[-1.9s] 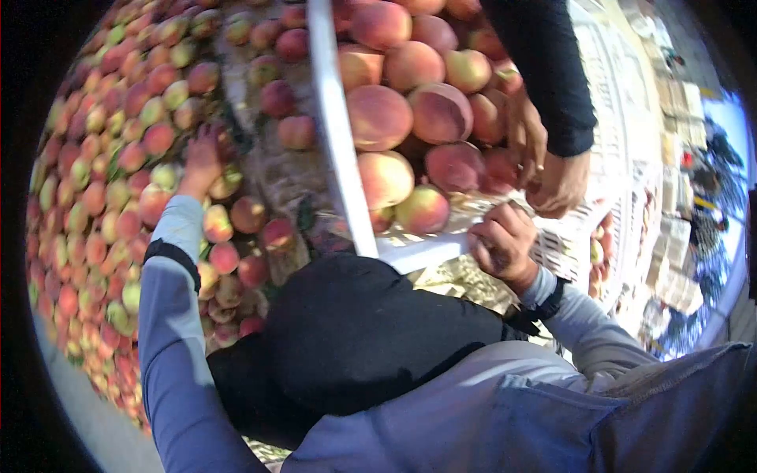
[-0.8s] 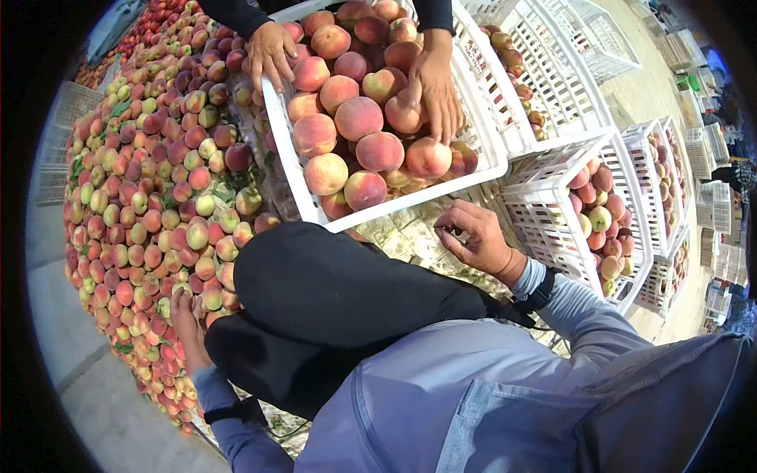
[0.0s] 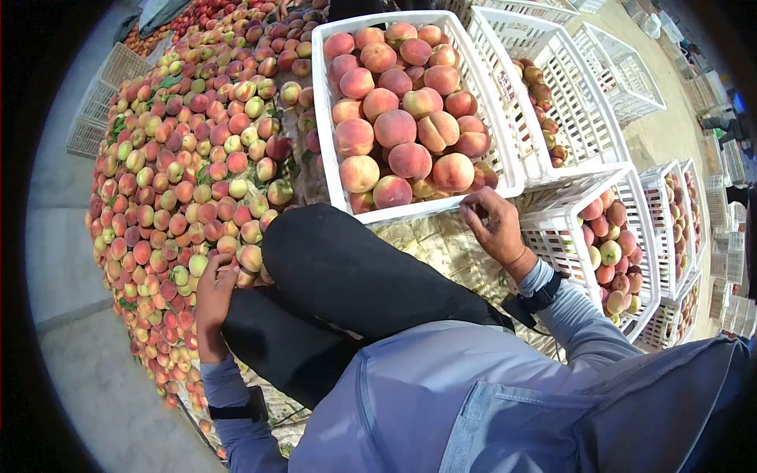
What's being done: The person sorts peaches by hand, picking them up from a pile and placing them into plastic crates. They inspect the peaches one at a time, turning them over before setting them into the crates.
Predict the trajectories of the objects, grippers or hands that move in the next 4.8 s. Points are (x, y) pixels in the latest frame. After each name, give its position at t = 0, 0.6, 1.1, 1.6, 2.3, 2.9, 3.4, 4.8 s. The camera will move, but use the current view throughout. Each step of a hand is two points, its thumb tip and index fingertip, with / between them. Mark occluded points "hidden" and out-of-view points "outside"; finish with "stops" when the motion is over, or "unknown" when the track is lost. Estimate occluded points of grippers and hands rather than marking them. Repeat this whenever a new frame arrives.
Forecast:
red-orange peach: (453, 173) (408, 160) (409, 160) (412, 161) (240, 191) (227, 274) (223, 286) hidden
left hand: (234, 270)/(232, 258) (234, 269)/(230, 259) (234, 267)/(230, 257) (235, 265)/(231, 255) (206, 195)/(225, 164) (226, 274)/(222, 259) (234, 297)/(221, 279) (242, 177)/(240, 161)
right hand: (463, 212)/(467, 204) (415, 179)/(407, 141) (414, 178)/(405, 141) (418, 178)/(407, 140) (331, 131)/(331, 112) (429, 186)/(419, 174) (420, 186)/(413, 178) (423, 175)/(419, 172)

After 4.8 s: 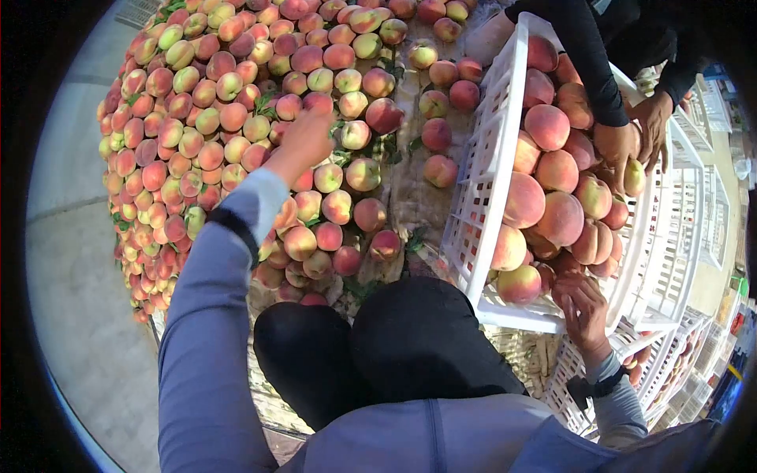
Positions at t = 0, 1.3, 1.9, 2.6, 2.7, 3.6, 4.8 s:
large deep pink peach: (317, 105) (601, 295) (580, 287) (569, 286) (563, 281) (560, 272) hidden
left hand: (327, 143)/(332, 118) (562, 302)/(560, 245) (552, 285)/(560, 252) (271, 277)/(273, 244) (259, 275)/(261, 246) (279, 239)/(283, 223) (273, 269)/(275, 253)
right hand: (566, 296)/(563, 289) (569, 300)/(573, 297) (576, 301)/(587, 292) (554, 303)/(587, 258) (552, 300)/(581, 251) (558, 292)/(584, 253) (533, 233)/(562, 194)

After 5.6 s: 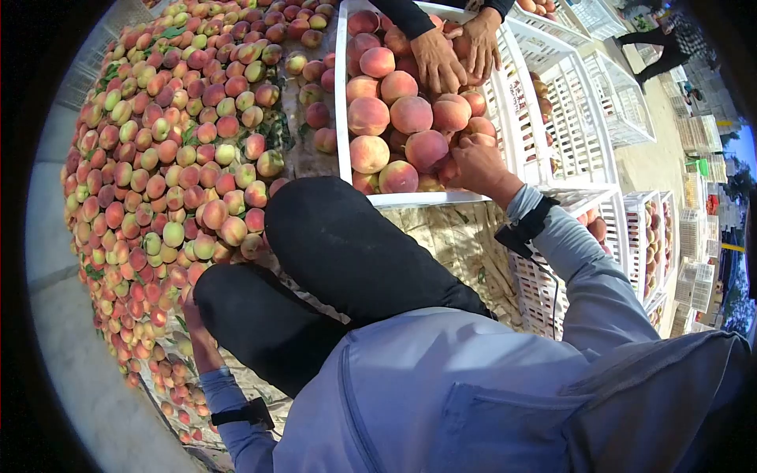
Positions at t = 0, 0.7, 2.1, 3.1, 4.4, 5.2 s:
left hand: (203, 287)/(209, 280) (195, 288)/(203, 282) (438, 157)/(444, 147) (446, 159)/(452, 157) (441, 176)/(463, 154) (181, 213)/(182, 199)
right hand: (450, 179)/(457, 158) (453, 186)/(453, 152) (453, 182)/(453, 157) (464, 184)/(469, 151) (485, 175)/(486, 155) (482, 173)/(486, 150)

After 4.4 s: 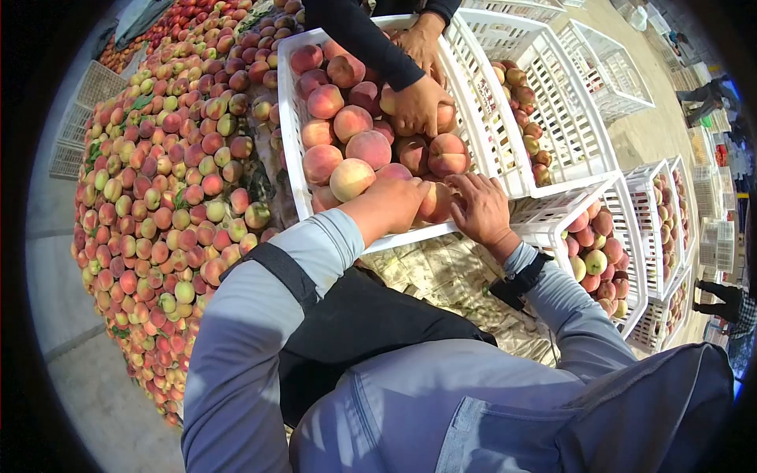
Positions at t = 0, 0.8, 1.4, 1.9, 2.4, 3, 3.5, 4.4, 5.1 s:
large coral-red peach: hidden hidden hidden (204, 275) (193, 234) (238, 199) (191, 230) (209, 276) (212, 278)
orange-pink peach: hidden hidden hidden hidden hidden (353, 111) (353, 111) (353, 111) (464, 181)
red blushed peach: (434, 202) (426, 203) (426, 203) (426, 203) (425, 205) (421, 198) (416, 198) (419, 207) (419, 207)
left hand: (406, 214)/(427, 184) (179, 286)/(178, 273) (245, 346)/(242, 341) (220, 283)/(206, 264) (220, 230)/(210, 209) (251, 214)/(246, 199) (167, 226)/(188, 211) (193, 282)/(206, 258) (199, 285)/(207, 260)
right hand: (454, 203)/(451, 181) (452, 199)/(452, 174) (333, 193)/(305, 161) (424, 185)/(427, 183) (423, 197)/(422, 194) (420, 200)/(421, 194) (412, 199)/(418, 184) (398, 216)/(401, 167) (442, 199)/(463, 168)

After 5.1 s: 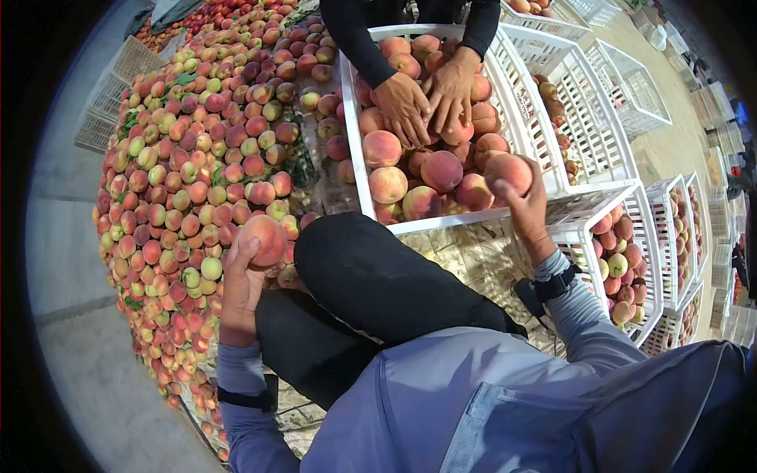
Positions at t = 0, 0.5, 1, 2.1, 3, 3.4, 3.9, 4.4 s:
large coral-red peach: (261, 240) (261, 241) (266, 237) (266, 237) (265, 236) (265, 223) (389, 76) hidden
orange-pink peach: (507, 175) (508, 180) (502, 179) (501, 181) (502, 179) (405, 102) (408, 119) hidden
left hand: (252, 239)/(260, 221) (253, 237)/(261, 221) (256, 233)/(264, 221) (248, 230)/(258, 216) (245, 227)/(260, 217) (243, 216)/(261, 206) (253, 206)/(261, 188) (235, 278)/(232, 270)
right hand: (495, 182)/(512, 159) (494, 184)/(519, 161) (489, 187)/(514, 162) (487, 187)/(512, 162) (490, 180)/(509, 157) (403, 102)/(403, 88) (401, 91)/(392, 93) (434, 194)/(433, 188)

